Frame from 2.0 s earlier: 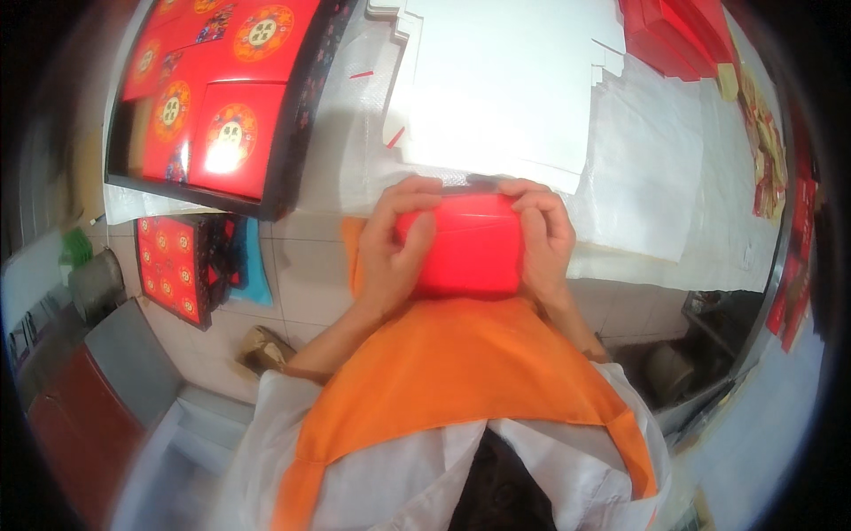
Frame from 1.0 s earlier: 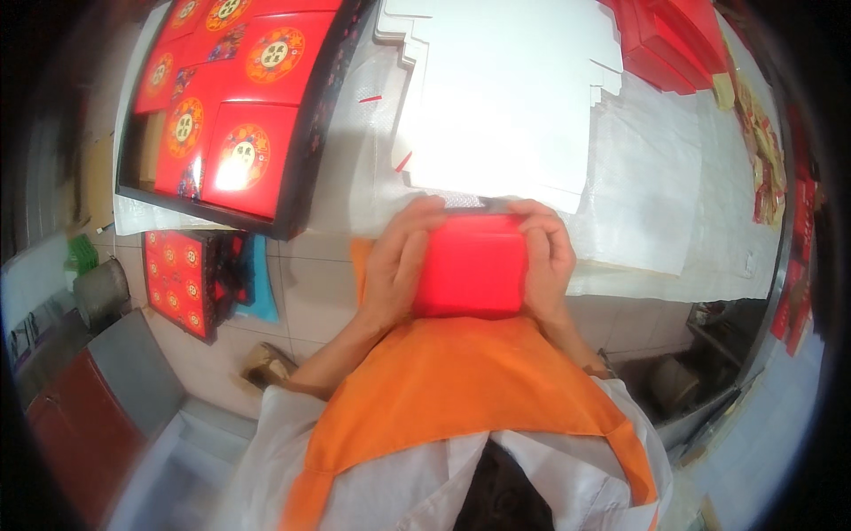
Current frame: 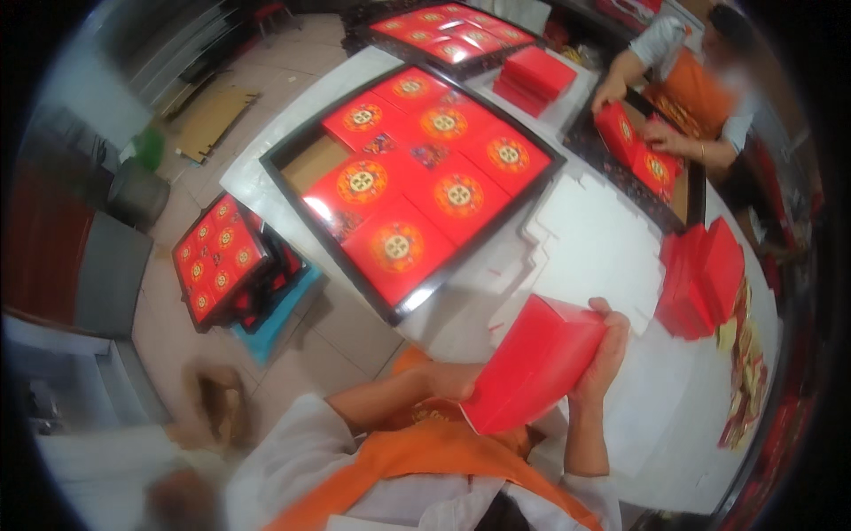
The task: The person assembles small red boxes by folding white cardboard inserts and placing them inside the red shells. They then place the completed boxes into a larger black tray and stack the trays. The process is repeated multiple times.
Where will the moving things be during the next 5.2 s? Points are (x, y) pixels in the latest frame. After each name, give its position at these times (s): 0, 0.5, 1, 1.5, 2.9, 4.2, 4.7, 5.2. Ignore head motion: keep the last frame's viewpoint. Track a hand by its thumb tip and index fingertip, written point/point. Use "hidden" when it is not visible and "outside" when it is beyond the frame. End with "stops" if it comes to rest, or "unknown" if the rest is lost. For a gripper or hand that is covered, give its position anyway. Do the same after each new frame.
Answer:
small red box with gold emblem: (535, 364) (375, 188) (311, 151) (312, 152) (312, 155) (258, 158) (258, 161) (243, 172)
black tray of red boxes: (410, 179) (410, 179) (410, 179) (410, 179) (410, 179) (323, 198) (334, 209) (321, 219)
left hand: (452, 412)/(548, 384) (363, 242)/(358, 155) (304, 171)/(307, 134) (303, 174)/(304, 132) (326, 174)/(312, 149) (266, 310)/(266, 313) (290, 284)/(288, 288) (310, 314)/(308, 309)
right hand: (618, 322)/(601, 320) (592, 250)/(583, 235) (583, 267)/(579, 257) (579, 273)/(575, 264) (573, 271)/(567, 266) (478, 222)/(481, 206) (469, 224)/(465, 209) (471, 229)/(463, 217)

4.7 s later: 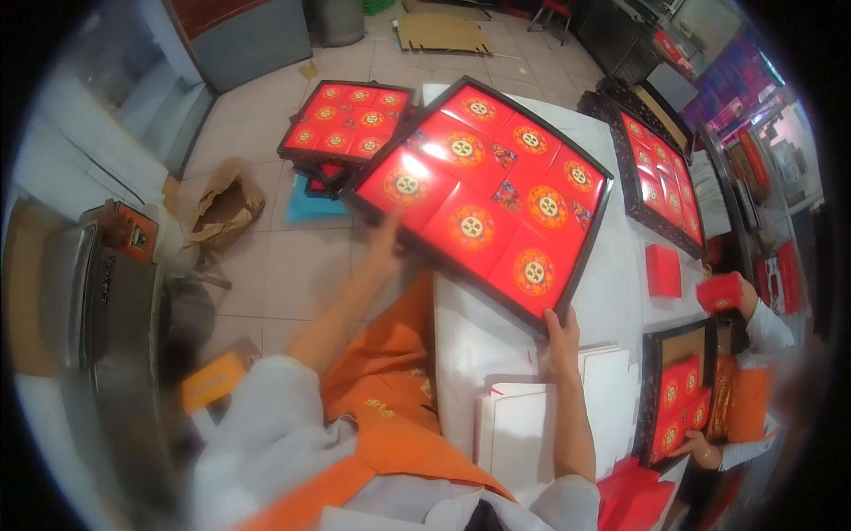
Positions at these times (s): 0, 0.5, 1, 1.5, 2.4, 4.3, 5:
small red box with gold emblem: (479, 109) (470, 98) (258, 146) (277, 57) (293, 92) hidden (363, 88)
black tray of red boxes: (487, 199) (475, 199) (306, 211) (330, 92) (336, 116) (367, 122) (367, 122)
black tray of red boxes: (661, 179) (661, 179) (661, 179) (661, 179) (661, 179) (668, 184) (569, 210)
left hand: (400, 205)/(389, 204) (397, 243)/(394, 236) (249, 294)/(254, 286) (292, 151)/(295, 146) (322, 167)/(319, 169) (638, 204)/(638, 193) (462, 301)/(461, 279)
right hand: (550, 310)/(555, 297) (550, 315)/(551, 301) (382, 295)/(402, 273) (460, 149)/(473, 120) (462, 172)/(470, 151) (587, 429)/(593, 415) (642, 339)/(654, 327)

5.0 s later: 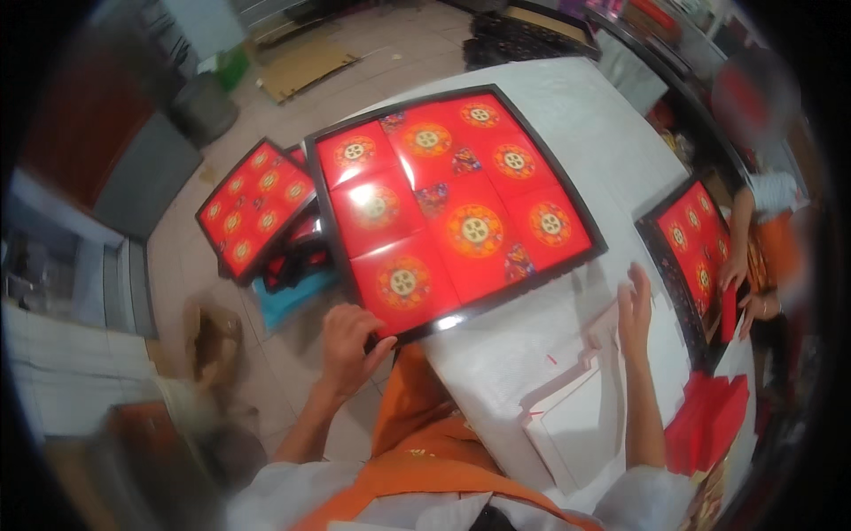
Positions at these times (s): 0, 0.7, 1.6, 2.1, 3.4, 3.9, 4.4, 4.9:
black tray of red boxes: (445, 206) (433, 222) (354, 224) (264, 277) (277, 249) (352, 354) stops
bunch of flat white-and-red box blanks: (585, 405) (585, 405) (585, 405) (585, 405) (585, 405) (585, 405) (585, 405) (646, 420)
left hand: (393, 342)/(377, 324) (397, 347)/(389, 331) (291, 327)/(301, 313) (253, 385)/(255, 370) (271, 307)/(278, 320) (460, 416)/(451, 402) (688, 466)/(698, 446) (685, 475)/(697, 448)
right hand: (624, 287)/(634, 266) (598, 277)/(582, 271) (485, 324)/(495, 302) (367, 301)/(371, 280) (555, 357)/(544, 330) (619, 381)/(610, 336) (709, 509)/(722, 497) (692, 503)/(708, 486)

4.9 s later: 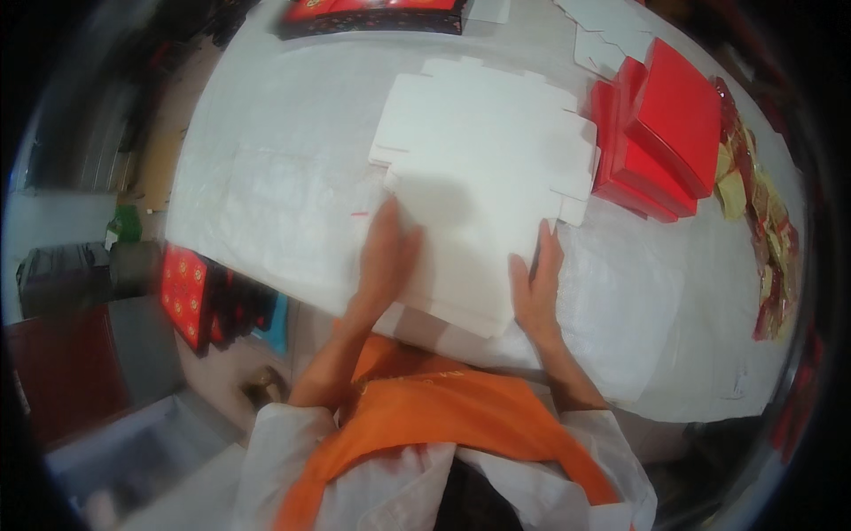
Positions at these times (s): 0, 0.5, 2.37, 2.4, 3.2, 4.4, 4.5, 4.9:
bunch of flat white-and-red box blanks: (476, 192) (468, 184) (497, 207) (499, 204) (500, 187) (498, 195) (499, 193) (491, 162)
left hand: (414, 231)/(392, 197) (403, 226)/(397, 200) (405, 248)/(402, 208) (407, 249)/(402, 208) (400, 217)/(407, 199) (424, 211)/(438, 208) (420, 210)/(434, 208) (394, 207)/(404, 194)
right hand: (512, 260)/(546, 224) (512, 258)/(542, 226) (547, 258)/(572, 233) (548, 259)/(573, 233) (551, 252)/(574, 224) (553, 285)/(558, 265) (543, 286)/(544, 264) (525, 282)/(538, 244)

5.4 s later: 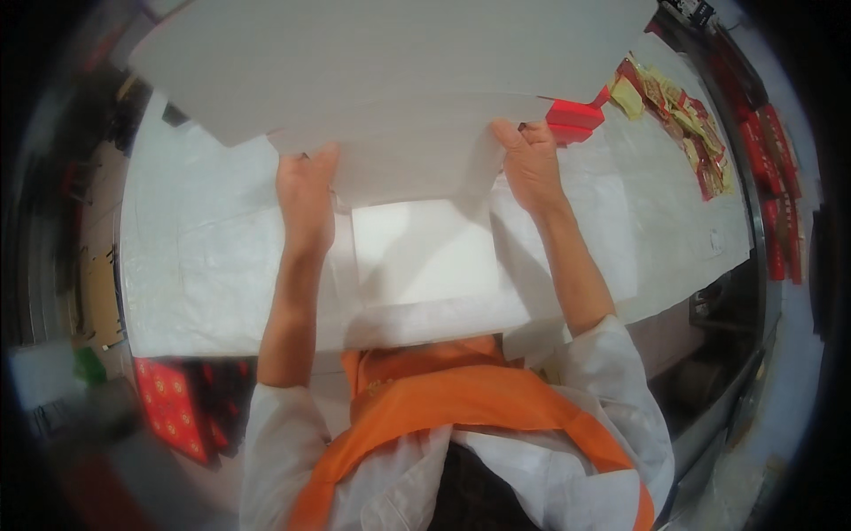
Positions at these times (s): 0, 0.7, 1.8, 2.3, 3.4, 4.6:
bunch of flat white-and-red box blanks: (406, 80) (415, 187) (419, 191) (414, 195) (406, 185) (415, 182)
left hand: (332, 154)/(328, 135) (354, 219)/(352, 234) (428, 297)/(437, 283) (433, 299)/(434, 290) (415, 294)/(410, 286) (406, 234)/(400, 202)
right hand: (492, 126)/(488, 111) (471, 191)/(464, 181) (473, 296)/(473, 277) (472, 284)/(476, 273) (448, 233)/(437, 203) (414, 227)/(414, 186)

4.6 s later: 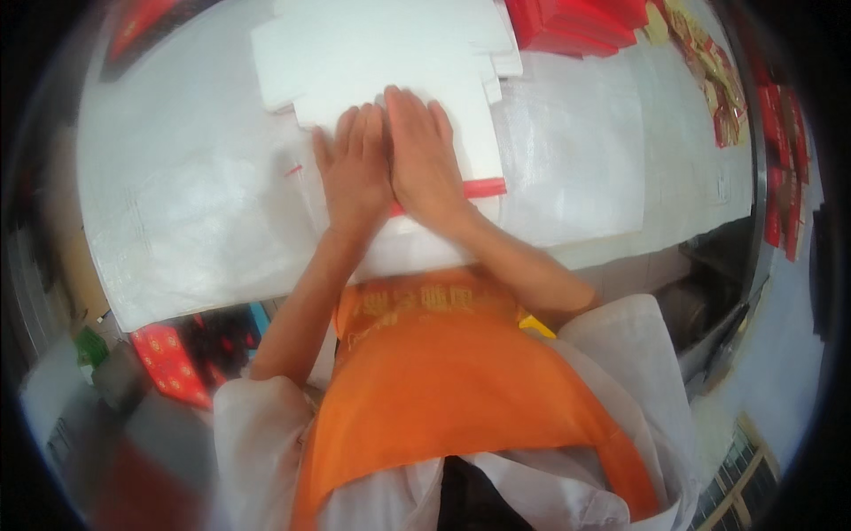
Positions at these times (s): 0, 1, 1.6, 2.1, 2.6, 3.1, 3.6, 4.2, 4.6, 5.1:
bunch of flat white-and-red box blanks: (392, 86) (405, 138) (400, 121) (400, 110) (415, 146) (404, 141) (401, 109) (416, 161) (434, 176) (401, 138)
left hand: (384, 148)/(374, 111) (390, 297)/(388, 277) (361, 192)/(350, 164) (366, 152)/(305, 108) (340, 189)/(352, 168) (349, 201)/(348, 179) (364, 161)/(311, 100) (342, 209)/(353, 192) (276, 172)/(288, 148) (346, 227)/(361, 200)
right hand: (393, 140)/(392, 92) (498, 166)/(478, 147) (492, 159)/(487, 119) (466, 124)/(488, 89) (504, 190)/(487, 177) (494, 173)/(484, 144) (472, 141)/(488, 102) (496, 170)/(481, 146) (504, 143)/(488, 138) (530, 134)/(524, 110)

